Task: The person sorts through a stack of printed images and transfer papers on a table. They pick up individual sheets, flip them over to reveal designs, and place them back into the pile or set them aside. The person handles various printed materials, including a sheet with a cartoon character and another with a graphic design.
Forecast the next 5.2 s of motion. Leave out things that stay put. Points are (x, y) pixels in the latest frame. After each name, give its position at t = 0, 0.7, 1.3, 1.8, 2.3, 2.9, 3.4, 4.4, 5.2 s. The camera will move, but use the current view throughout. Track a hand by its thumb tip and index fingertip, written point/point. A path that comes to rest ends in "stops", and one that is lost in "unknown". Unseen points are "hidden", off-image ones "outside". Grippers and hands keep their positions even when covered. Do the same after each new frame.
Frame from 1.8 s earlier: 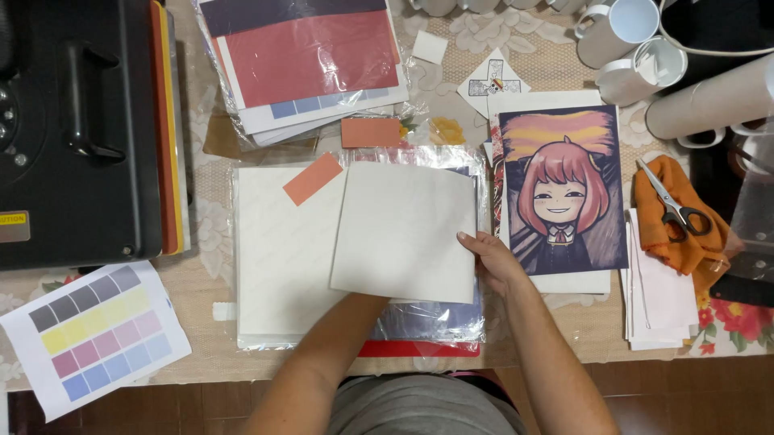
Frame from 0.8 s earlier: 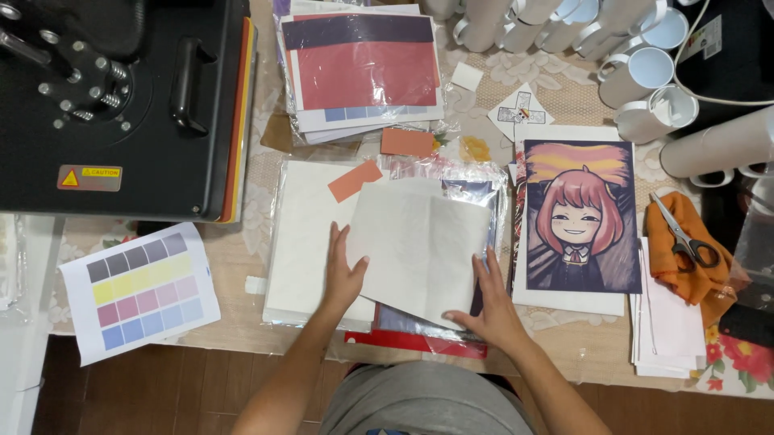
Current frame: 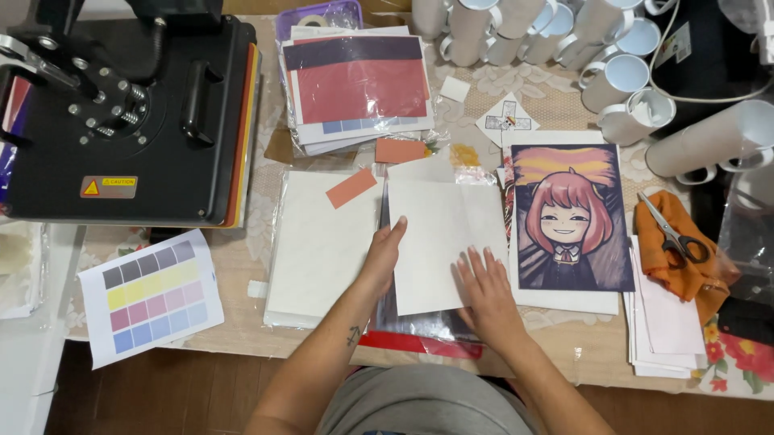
long folded white sheet with skull print: (443, 239) (532, 200) (444, 226) (471, 226) (469, 217) (443, 229) (442, 228) (442, 226) (439, 206)
left hand: (406, 214)/(396, 224) (382, 232)/(366, 205) (318, 286)/(318, 280) (396, 308)/(390, 292) (412, 278)/(406, 285) (379, 283)/(380, 258) (457, 293)/(460, 260) (457, 295)/(459, 263) (464, 265)/(463, 233)
right hand: (455, 306)/(457, 264) (618, 229)/(626, 233) (432, 271)/(440, 258) (510, 247)/(512, 241) (503, 224)/(508, 224) (473, 238)/(482, 241) (478, 229)/(486, 238) (480, 221)/(486, 222) (488, 192)/(490, 188)

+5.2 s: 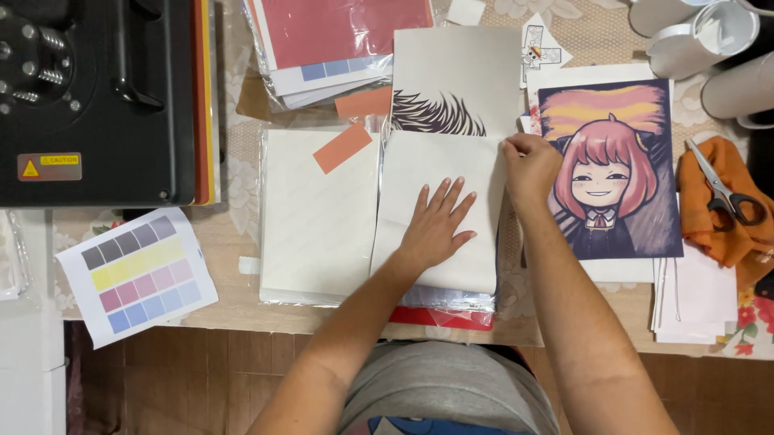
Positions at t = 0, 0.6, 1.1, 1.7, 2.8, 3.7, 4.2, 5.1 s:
left hand: (476, 232)/(475, 194) (474, 230)/(474, 194) (475, 238)/(474, 202) (475, 239)/(475, 204) (477, 244)/(478, 206) (473, 241)/(476, 209) (459, 275)/(450, 228) (473, 260)/(472, 213)
right hand: (505, 144)/(508, 139) (506, 144)/(510, 141) (507, 153)/(509, 140) (509, 157)/(514, 132) (505, 161)/(515, 126) (435, 320)/(453, 267) (439, 323)/(455, 270) (496, 209)/(509, 190)

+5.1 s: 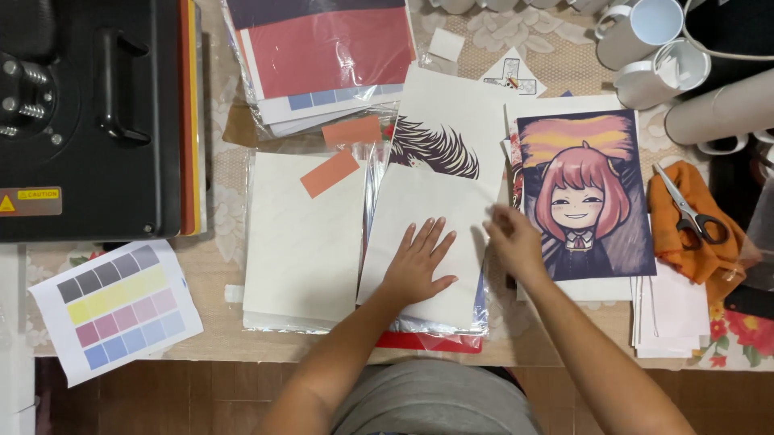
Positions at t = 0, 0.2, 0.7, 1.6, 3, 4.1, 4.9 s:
long folded white sheet with skull print: (438, 197) (435, 199) (441, 194) (431, 235) (459, 162) (466, 167) (463, 161)
left hand: (457, 281)/(455, 235) (453, 283)/(451, 238) (457, 258)/(451, 213) (448, 241)/(434, 201) (373, 208)/(361, 178) (367, 191)/(349, 155) (343, 160)/(356, 157)
right hand: (478, 230)/(490, 212) (477, 191)/(492, 179) (482, 163)/(490, 150) (487, 185)/(474, 187) (517, 206)/(532, 178) (551, 201)/(588, 178) (573, 220)/(559, 197)

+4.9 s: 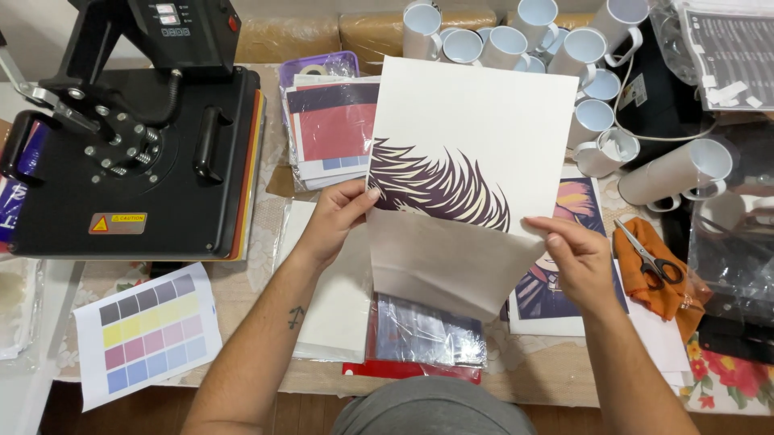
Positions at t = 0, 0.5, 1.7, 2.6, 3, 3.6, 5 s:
long folded white sheet with skull print: (462, 193) (475, 188) (445, 284) (451, 279) (450, 275) (448, 275) (453, 271)
left hand: (377, 192)/(385, 192) (402, 210)/(403, 188) (388, 218)/(395, 228) (427, 208)/(420, 194) (424, 194)/(405, 175) (443, 202)/(439, 164) (432, 208)/(433, 211)
right hand: (543, 233)/(532, 219) (542, 229)/(553, 197) (516, 226)/(519, 241) (554, 210)/(513, 200) (545, 215)/(525, 187) (476, 218)/(486, 174) (492, 191)/(490, 181)

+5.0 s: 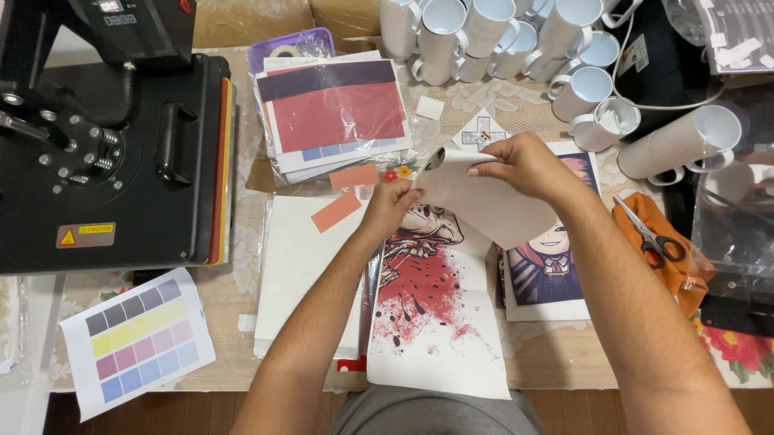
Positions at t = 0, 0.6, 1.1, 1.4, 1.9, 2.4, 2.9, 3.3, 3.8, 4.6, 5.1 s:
long folded white sheet with skull print: (441, 260) (442, 259) (441, 260) (441, 263) (440, 266) (439, 256) (456, 221) (453, 225) (450, 258) (618, 227) (633, 221)
clear plastic sleeve with blue print: hidden hidden hidden hidden hidden hidden (414, 366) (414, 366) (414, 366) (421, 232) (425, 221)
left hand: (417, 194)/(419, 196) (418, 196)/(413, 205) (409, 197)/(412, 195) (408, 196)/(413, 189) (406, 199)/(410, 190) (390, 193)/(391, 195) (393, 203)/(395, 200) (389, 217)/(399, 215) (409, 262)/(404, 238) (423, 206)/(421, 183) (414, 190)/(416, 190)
right hand: (476, 174)/(474, 164) (452, 172)/(446, 140) (496, 182)/(497, 180) (509, 184)/(501, 172) (528, 187)/(524, 182) (530, 243)/(528, 220) (513, 241)/(512, 224) (497, 222)/(529, 200) (490, 245)/(491, 238) (621, 268)/(620, 297) (595, 257)/(587, 247)

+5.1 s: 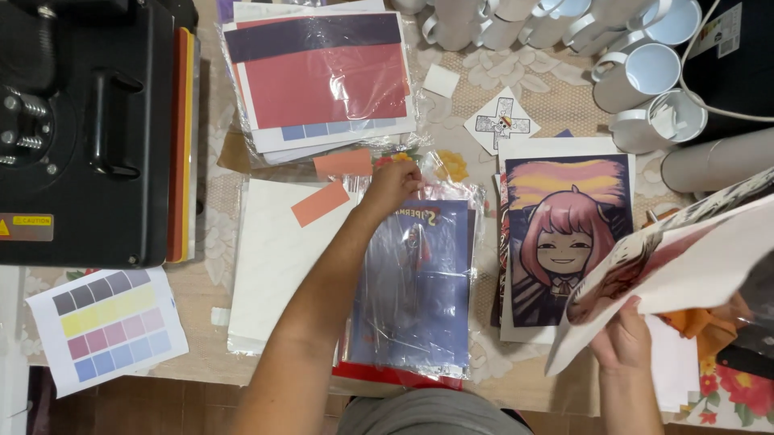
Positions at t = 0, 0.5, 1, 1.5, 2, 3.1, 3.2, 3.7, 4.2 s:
long folded white sheet with skull print: (671, 260) (503, 179) (481, 184) (491, 174) (561, 95) (503, 101) (504, 101) (467, 125) (468, 132)
clear plastic sleeve with blue print: (411, 280) (416, 287) (418, 282) (414, 281) (441, 294) (430, 267) (437, 267) (443, 261) (430, 268)
left hand: (414, 184)/(417, 186) (440, 179)/(446, 176) (444, 183)/(450, 182) (441, 186)/(446, 189) (447, 207)/(442, 210) (479, 242)/(479, 242) (478, 239)/(479, 238) (491, 226)/(484, 225) (421, 227)/(421, 210)
right hand: (616, 295)/(609, 278) (501, 230)/(500, 222) (491, 214)/(498, 204) (506, 209)/(508, 200) (547, 146)/(550, 144) (502, 164)/(508, 159) (500, 170)/(498, 172) (495, 168)/(500, 164) (492, 165)/(495, 154)

